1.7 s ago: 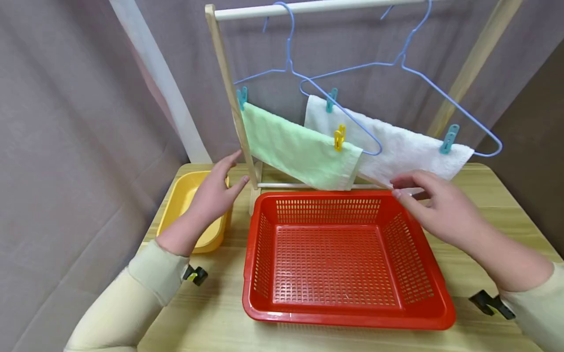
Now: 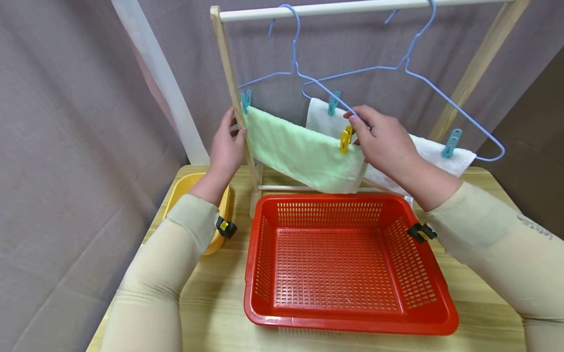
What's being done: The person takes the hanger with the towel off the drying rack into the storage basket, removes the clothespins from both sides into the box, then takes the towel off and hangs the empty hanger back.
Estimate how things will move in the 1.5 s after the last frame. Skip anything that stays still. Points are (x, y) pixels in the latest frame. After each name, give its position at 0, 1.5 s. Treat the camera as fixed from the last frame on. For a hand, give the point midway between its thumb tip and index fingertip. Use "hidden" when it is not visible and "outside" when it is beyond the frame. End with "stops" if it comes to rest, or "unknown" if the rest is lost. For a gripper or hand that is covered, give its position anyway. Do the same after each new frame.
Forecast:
blue wire hanger: (295, 73) (335, 56)
light green towel: (304, 154) (323, 152)
teal clothespin: (246, 101) (262, 84)
yellow clothespin: (345, 139) (384, 143)
right hand: (356, 117) (401, 123)

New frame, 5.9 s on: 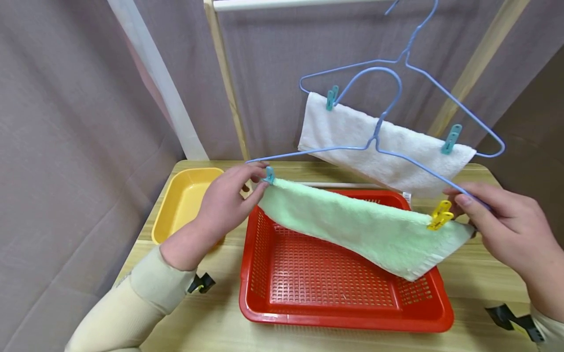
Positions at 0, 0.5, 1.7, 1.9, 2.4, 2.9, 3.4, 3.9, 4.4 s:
teal clothespin: (270, 176) (268, 179) (268, 186) (268, 186) (266, 185) (263, 181) (257, 177) (248, 170) (234, 168)
left hand: (276, 181) (279, 180) (276, 188) (275, 187) (270, 181) (265, 176) (255, 170) (251, 166) (244, 165)

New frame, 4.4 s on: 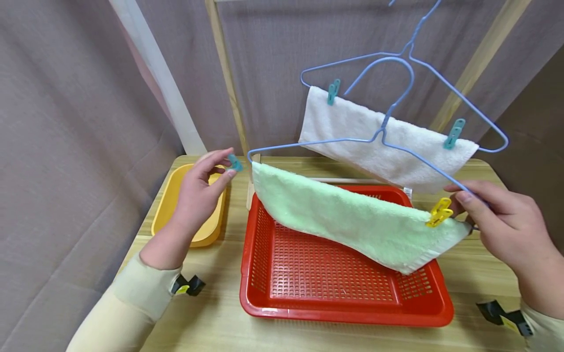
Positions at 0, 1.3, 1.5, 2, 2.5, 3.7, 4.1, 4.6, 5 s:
teal clothespin: (234, 163) (206, 172) hidden hidden hidden hidden hidden hidden hidden
yellow plastic box: (173, 202) (173, 202) (173, 202) (173, 202) (173, 202) (203, 214) (206, 218) (207, 220) (199, 219)
left hand: (245, 161) (225, 168) (223, 170) (216, 172) (214, 173) (219, 188) (225, 192) (228, 195) (231, 193)

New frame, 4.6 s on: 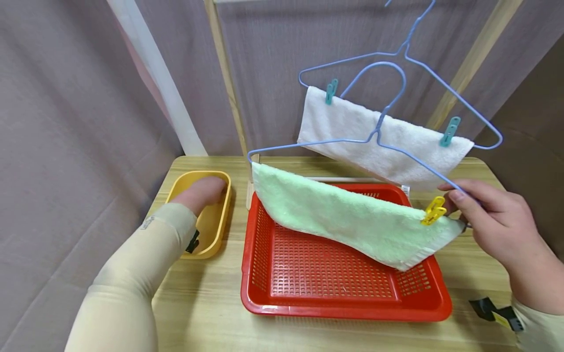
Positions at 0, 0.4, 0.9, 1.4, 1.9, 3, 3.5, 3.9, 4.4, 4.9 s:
blue wire hanger: (376, 138) (379, 137) (379, 136) (379, 136) (378, 136) (369, 134) (366, 134) stops
light green towel: (355, 215) (356, 215) (356, 215) (356, 216) (357, 218) (354, 215) (351, 215) (349, 216) (351, 223) (352, 235)
yellow plastic box: (206, 218) (185, 210) stops
left hand: (228, 195) (230, 193) (231, 191) (230, 182) (239, 188) (275, 195) (303, 195) (333, 194) (370, 198) (408, 201)

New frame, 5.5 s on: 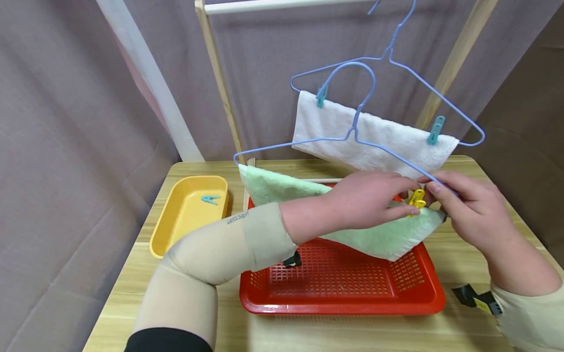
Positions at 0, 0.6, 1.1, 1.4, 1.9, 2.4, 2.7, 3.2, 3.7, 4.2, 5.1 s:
blue wire hanger: (353, 134) (355, 134) (351, 137) (352, 136) (350, 136) (352, 139) (352, 142) (352, 143) (353, 144) (350, 146) (348, 146)
light green towel: (352, 238) (352, 239) (351, 239) (351, 239) (348, 237) (350, 233) (348, 229) (348, 221) (347, 219) stops
yellow clothespin: (416, 200) (417, 200) (411, 207) (409, 207) (404, 201) (387, 206) (363, 214) (335, 207) (295, 203) (259, 206) (216, 198)
left hand: (428, 202) (431, 203) (421, 205) (418, 206) (412, 197) (397, 200) (373, 203) (347, 197) (304, 195) (269, 199) (229, 198)

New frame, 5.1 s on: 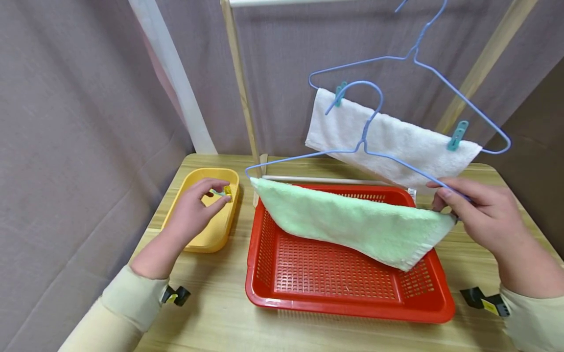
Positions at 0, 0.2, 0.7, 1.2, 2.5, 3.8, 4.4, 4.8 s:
yellow clothespin: (227, 191) (221, 188) hidden hidden hidden hidden (218, 208) (218, 208)
left hand: (240, 192) (234, 190) (231, 192) (233, 197) (234, 207) (235, 205) (229, 192) (237, 188)

